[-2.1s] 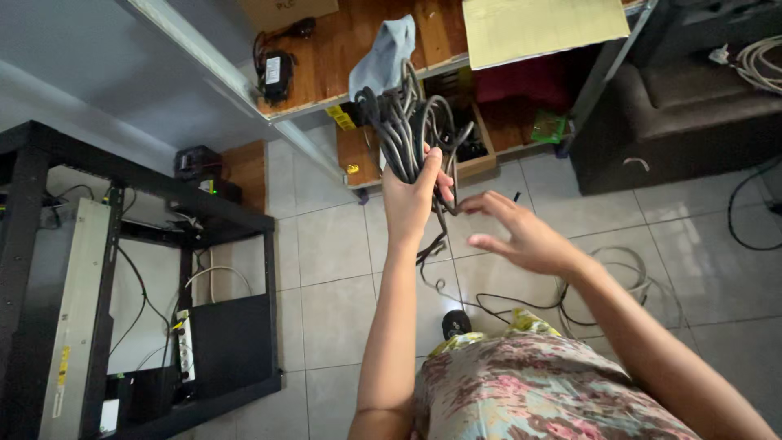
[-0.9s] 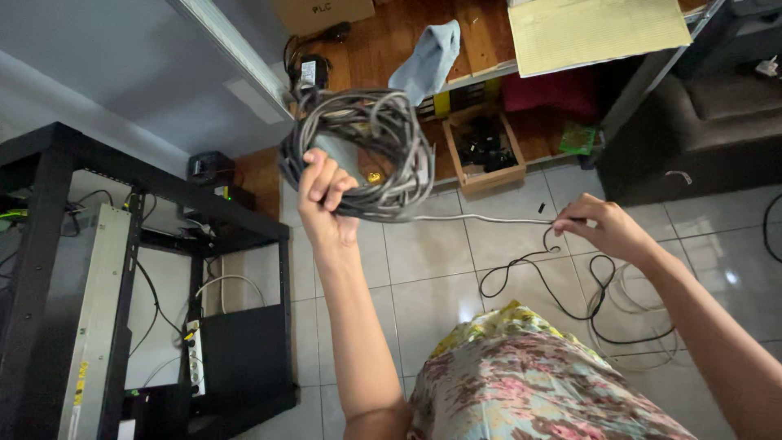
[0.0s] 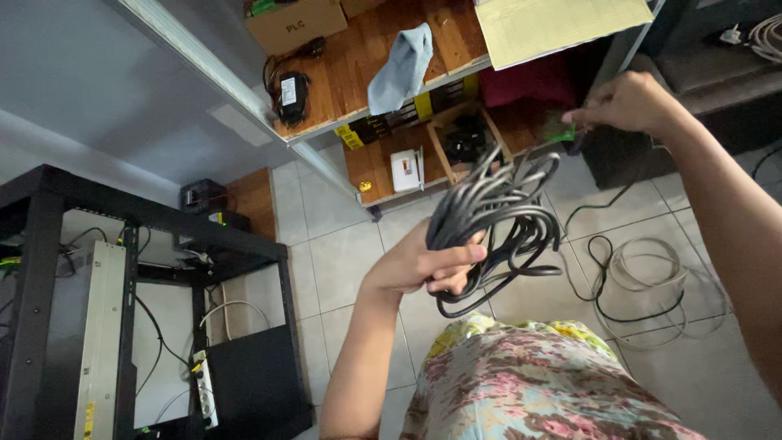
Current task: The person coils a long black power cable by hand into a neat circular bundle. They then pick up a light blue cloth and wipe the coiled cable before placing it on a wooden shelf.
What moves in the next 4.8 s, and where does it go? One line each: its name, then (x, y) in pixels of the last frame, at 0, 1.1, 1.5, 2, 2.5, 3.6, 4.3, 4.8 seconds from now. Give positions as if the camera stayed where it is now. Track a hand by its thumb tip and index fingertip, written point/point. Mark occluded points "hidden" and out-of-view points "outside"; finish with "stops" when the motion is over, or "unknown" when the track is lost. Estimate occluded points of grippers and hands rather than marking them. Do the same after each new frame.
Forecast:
coiled black power cable: (495, 230) (557, 204) (598, 201) (633, 216) (625, 204) (473, 167) (480, 130) (504, 96)
left hand: (479, 258)/(465, 250) (557, 184)/(581, 183) (564, 197)/(565, 201) (590, 249)/(590, 254) (586, 248)/(574, 247) (438, 180)/(431, 161) (450, 136)/(457, 116) (477, 102)/(482, 98)
right hand: (569, 122)/(593, 121) (611, 260)/(612, 237) (661, 284)/(672, 263) (742, 234)/(676, 197) (674, 187)/(665, 189) (506, 151)/(509, 150) (499, 108)/(507, 118) (517, 79)/(509, 45)

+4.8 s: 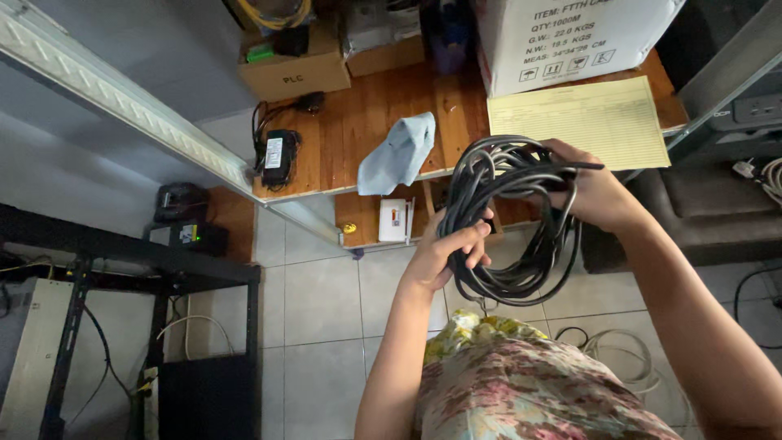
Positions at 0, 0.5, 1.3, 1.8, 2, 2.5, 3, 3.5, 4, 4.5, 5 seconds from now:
coiled black power cable: (513, 218) (508, 200) (487, 180) (433, 239) (432, 292) (468, 328) (624, 342) (701, 346) (602, 330) (521, 324) (452, 287)
left hand: (482, 228)/(489, 217) (477, 198)/(480, 196) (442, 207)/(431, 181) (379, 244)/(381, 220) (388, 285)/(390, 243) (433, 333)/(434, 286) (546, 310)/(521, 252) (604, 354)/(598, 309) (560, 371)/(548, 351) (492, 345)/(474, 326) (440, 309)/(423, 271)
right hand: (530, 198)/(528, 156) (532, 165)/(539, 167) (514, 194)/(526, 195) (566, 262)/(495, 236) (535, 262)/(492, 212) (489, 314)/(494, 286) (697, 371)/(719, 359) (777, 358)/outside (648, 296)/(652, 303) (562, 319)/(557, 250) (454, 294)/(476, 254)

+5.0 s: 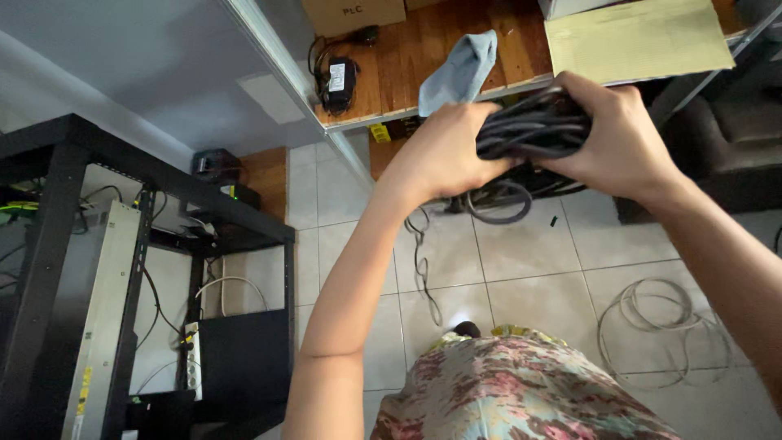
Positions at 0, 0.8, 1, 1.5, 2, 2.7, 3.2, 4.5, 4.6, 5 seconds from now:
coiled black power cable: (528, 147) (512, 96) (500, 96) (487, 136) (506, 160) (550, 142) (485, 112) (291, 212) (302, 204) (472, 151)
left hand: (517, 166)/(498, 139) (373, 123)/(443, 108) (461, 191)/(460, 146) (453, 162)/(452, 166) (482, 178)/(467, 185) (523, 175)/(508, 181) (451, 141)/(461, 163) (232, 214)/(253, 231) (261, 200)/(278, 224) (424, 156)/(430, 192)
right hand: (529, 152)/(552, 112) (548, 90)/(555, 60) (537, 85)/(539, 79) (522, 134)/(527, 143) (524, 130)/(538, 106) (682, 140)/(615, 109) (609, 269)/(604, 277) (748, 233)/(758, 206) (731, 238)/(741, 208) (496, 277)/(484, 225)

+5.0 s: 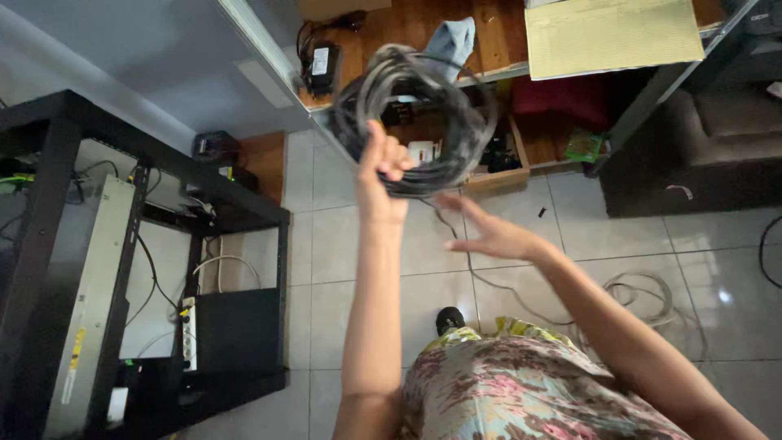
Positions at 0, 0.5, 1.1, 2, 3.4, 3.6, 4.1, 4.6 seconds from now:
coiled black power cable: (413, 122) (346, 113) (299, 119) (413, 183) (535, 157) (525, 154) (479, 149) (427, 131)
left hand: (368, 127)/(377, 161) (306, 124)/(313, 137) (265, 124)/(290, 138) (392, 211)/(383, 209) (495, 164)/(543, 154) (491, 143)/(526, 147) (449, 130)/(453, 132) (382, 134)/(398, 137)
right hand: (449, 247)/(442, 199) (579, 221)/(584, 239) (584, 191)/(579, 202) (510, 87)/(522, 110) (558, 188)/(568, 164) (569, 191)/(576, 168) (581, 223)/(584, 217) (598, 214)/(599, 218)

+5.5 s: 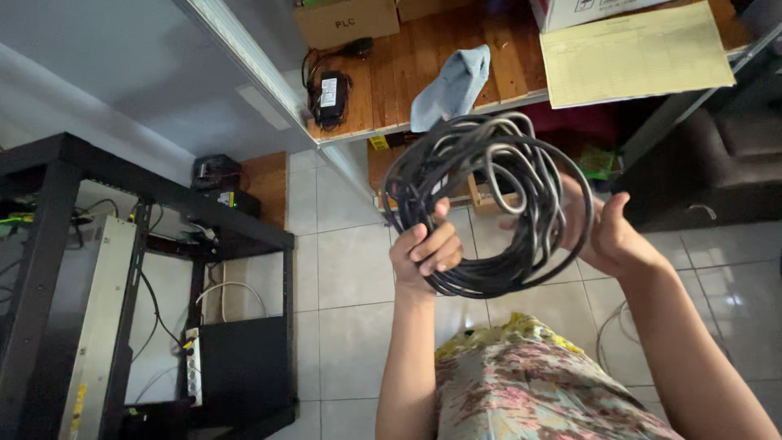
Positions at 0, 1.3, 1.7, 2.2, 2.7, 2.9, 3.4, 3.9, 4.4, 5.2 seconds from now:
coiled black power cable: (486, 205) (485, 167) (524, 151) (619, 166) (677, 189) (639, 163) (487, 170) (506, 214) (545, 236) (509, 224)
left hand: (418, 228)/(438, 213) (445, 183)/(448, 160) (490, 178)/(492, 153) (593, 189)/(584, 170) (642, 215)/(617, 194) (601, 196)/(584, 192) (467, 205)/(457, 235) (493, 236)/(496, 235) (547, 270)/(521, 273) (549, 229)/(530, 254)
right hand: (627, 201)/(545, 183) (519, 161)/(543, 119) (570, 138)/(595, 106) (656, 179)/(674, 160) outside/(691, 200) (633, 289)/(591, 296) (762, 228)/(764, 241) (725, 154)/(758, 151) (608, 122)/(643, 106) (496, 162)/(510, 158)

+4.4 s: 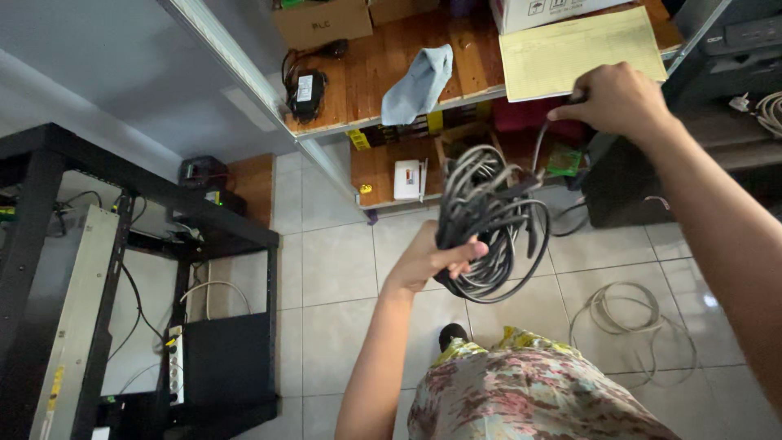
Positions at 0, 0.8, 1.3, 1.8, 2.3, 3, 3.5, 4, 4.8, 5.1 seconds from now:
coiled black power cable: (491, 225) (458, 214) (441, 206) (399, 183) (438, 167) (459, 167) (356, 197) (324, 207) (397, 178) (371, 183)
left hand: (483, 252)/(464, 256) (492, 217)/(480, 243) (435, 171)/(452, 187) (381, 150)/(410, 155) (410, 148)/(410, 169) (403, 176)/(419, 198) (299, 222)/(320, 236) (275, 226)/(295, 244) (336, 197)/(354, 214) (306, 203)/(322, 218)
right hand: (550, 121)/(581, 106) (445, 156)/(459, 154) (432, 171)/(430, 165) (439, 193)/(437, 186) (534, 222)/(543, 221) (640, 256)/(654, 251) (704, 234)/(714, 251) (675, 240)/(690, 246) (499, 265)/(510, 281) (543, 228)/(549, 241)

